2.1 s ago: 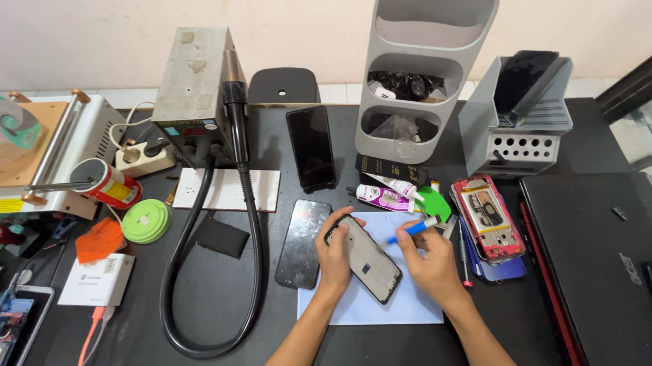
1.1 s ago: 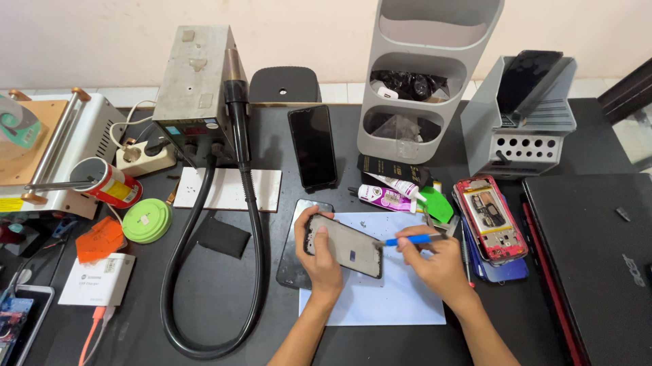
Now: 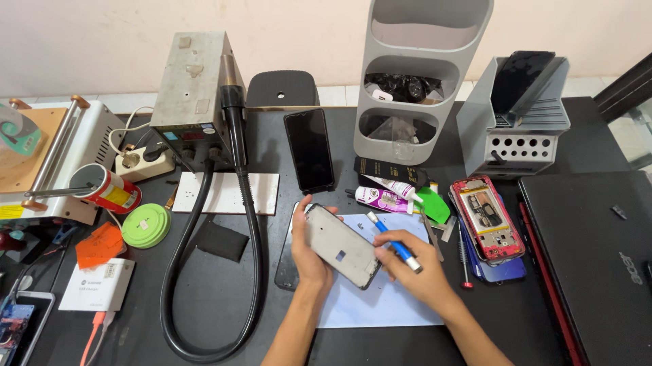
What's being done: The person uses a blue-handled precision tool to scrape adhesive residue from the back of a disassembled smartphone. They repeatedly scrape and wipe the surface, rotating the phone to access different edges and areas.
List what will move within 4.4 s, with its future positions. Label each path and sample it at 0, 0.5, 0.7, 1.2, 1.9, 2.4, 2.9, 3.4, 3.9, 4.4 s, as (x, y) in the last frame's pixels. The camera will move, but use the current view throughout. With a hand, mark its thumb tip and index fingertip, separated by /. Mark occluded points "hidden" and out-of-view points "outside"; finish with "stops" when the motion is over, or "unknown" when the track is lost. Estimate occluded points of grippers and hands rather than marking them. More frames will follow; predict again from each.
disassembled smartphone with gray metal plate: (341, 247) (334, 239) (322, 232) (325, 235) (361, 256) (364, 265) (364, 273) (363, 273) (363, 272) (361, 259)
blue-handled precision tool: (395, 244) (400, 242) (382, 272) (399, 266) (398, 264) (402, 255) (407, 236) (409, 245) (404, 253) (438, 204)
left hand: (298, 213)/(311, 195) (292, 216)/(315, 191) (279, 213)/(304, 184) (281, 212)/(314, 186) (335, 213)/(368, 205) (346, 217)/(382, 217) (345, 211)/(400, 238) (349, 214)/(397, 234) (348, 213)/(397, 233) (340, 213)/(376, 209)
right hand: (378, 254)/(375, 243) (398, 242)/(384, 233) (375, 273)/(370, 266) (386, 263)/(387, 268) (393, 266)/(389, 264) (389, 255)/(385, 256) (409, 235)/(402, 235) (404, 242)/(399, 244) (397, 250)/(393, 252) (437, 219)/(435, 207)

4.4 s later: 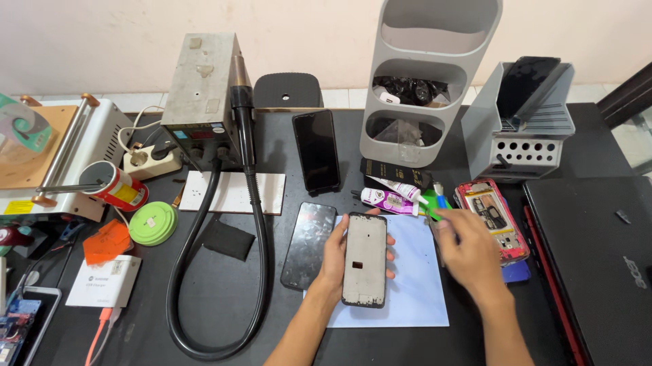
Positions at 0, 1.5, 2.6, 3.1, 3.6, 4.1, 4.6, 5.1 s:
disassembled smartphone with gray metal plate: (365, 260) (369, 266) (369, 266) (369, 265) (369, 278) stops
blue-handled precision tool: (442, 206) hidden hidden hidden (460, 238) stops
thin dark metal scraping tool: hidden (452, 224) (455, 225) (461, 228) (397, 265) (394, 270) (398, 260) (396, 259)
left hand: (344, 214)/(380, 211) (353, 220)/(389, 218) (354, 219)/(389, 218) (353, 219)/(388, 218) (364, 224)/(398, 226) (356, 218)/(401, 239) (359, 219)/(395, 243) (359, 219)/(395, 250)
right hand: (441, 221)/(439, 209) (438, 229)/(444, 225) (434, 230)/(439, 225) (442, 222)/(447, 215) (381, 263)/(382, 253) (380, 265)/(379, 259) (383, 253)/(385, 245) (382, 253)/(383, 244)

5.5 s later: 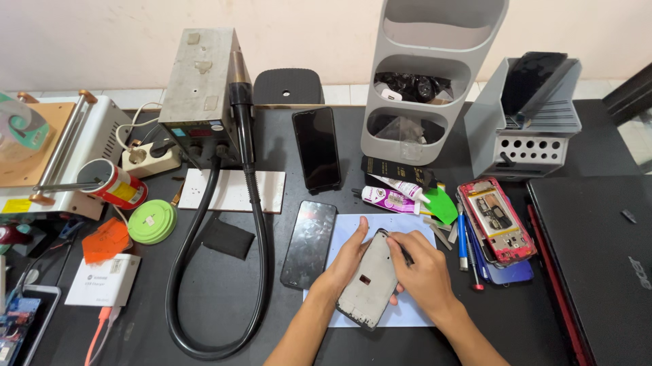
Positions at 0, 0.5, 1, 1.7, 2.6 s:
thin dark metal scraping tool: (402, 252) (396, 259) (391, 262) (389, 259) (387, 264)
left hand: (361, 220)/(399, 250) (359, 216)/(397, 242) (357, 213)/(402, 233) stops
right hand: (389, 247)/(388, 241) (382, 252)/(386, 241) (376, 258)/(380, 249) stops

